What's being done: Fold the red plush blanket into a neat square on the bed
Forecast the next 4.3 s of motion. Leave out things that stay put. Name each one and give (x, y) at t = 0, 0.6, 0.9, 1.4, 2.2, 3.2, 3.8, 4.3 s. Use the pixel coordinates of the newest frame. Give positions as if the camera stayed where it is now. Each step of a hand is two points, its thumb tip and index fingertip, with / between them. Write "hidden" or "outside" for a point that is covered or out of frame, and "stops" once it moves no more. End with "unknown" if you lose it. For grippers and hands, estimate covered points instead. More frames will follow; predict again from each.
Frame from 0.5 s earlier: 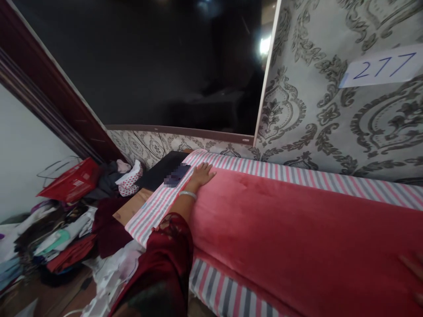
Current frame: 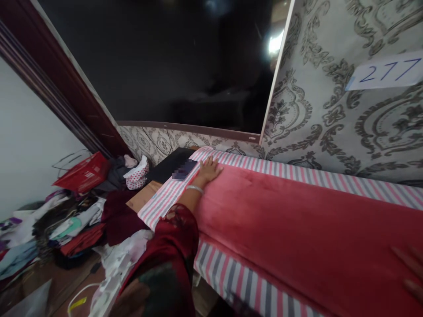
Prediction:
red plush blanket: (330, 247) (330, 247) (330, 247) (330, 247) (330, 247) (401, 286) (415, 268) (415, 268)
left hand: (223, 168)/(218, 159) (198, 199)/(198, 186) (198, 210)/(199, 200) (202, 224)/(209, 218) (211, 210)/(208, 193) (182, 203)/(177, 205) (226, 187)/(220, 176) (263, 188)/(259, 176)

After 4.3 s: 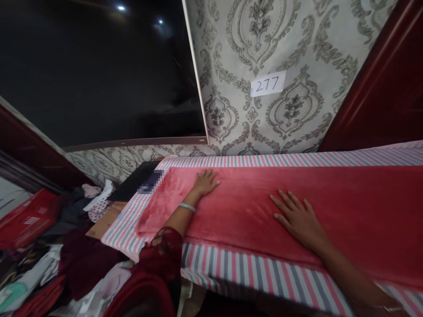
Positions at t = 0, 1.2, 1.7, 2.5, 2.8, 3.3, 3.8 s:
left hand: (219, 182)/(216, 173) (229, 177)/(224, 168) (240, 184)/(236, 174) (236, 178)/(234, 170) (236, 178)/(233, 169) (237, 177)/(234, 169) (250, 175)/(245, 168)
right hand: (274, 212)/(270, 197) (274, 209)/(269, 195) (281, 193)/(278, 182) (320, 180)/(318, 170) (392, 200)/(391, 187) stops

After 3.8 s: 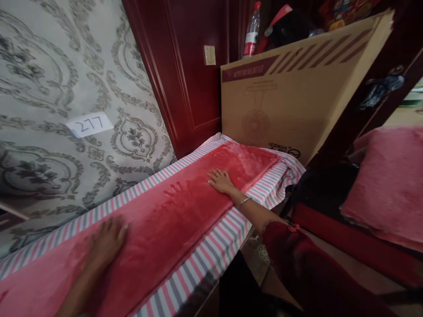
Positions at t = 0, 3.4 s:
left hand: (123, 226)/(121, 219) (140, 233)/(140, 220)
right hand: (209, 181)/(208, 174) (252, 159)/(252, 154)

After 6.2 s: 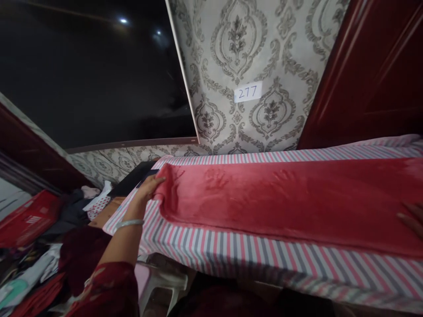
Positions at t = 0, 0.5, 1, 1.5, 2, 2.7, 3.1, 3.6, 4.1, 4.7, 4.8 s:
red plush blanket: (291, 198) (308, 197) (309, 200) (305, 198) (306, 197) (304, 196) (306, 196) (316, 193) (326, 193) (315, 193) (311, 193)
left hand: (169, 178)/(169, 179) (237, 207)/(240, 197) (231, 220)/(227, 204) (231, 214)/(236, 212) (238, 226)/(243, 213) (231, 219)/(242, 212) (234, 222)/(245, 216) (243, 219)/(257, 212) (254, 222)/(267, 215) (201, 206)/(197, 197) (197, 205)/(194, 200)

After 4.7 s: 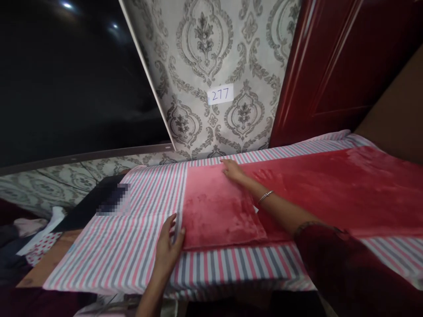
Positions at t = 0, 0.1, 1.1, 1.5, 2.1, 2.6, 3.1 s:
red plush blanket: (294, 194) (290, 193) (254, 197) (215, 218) (235, 217) (237, 209) (249, 206)
left hand: (184, 227)/(177, 216) (178, 227)/(175, 218) (186, 226)/(178, 197) (108, 228)/(108, 213) (176, 224)/(175, 224) (185, 235)/(189, 236) (177, 201)/(182, 191)
right hand: (223, 171)/(220, 160) (217, 175)/(214, 164) (225, 145)/(229, 142) (175, 159)/(174, 150) (200, 178)/(198, 175) (194, 182)/(191, 179) (202, 185)/(199, 175)

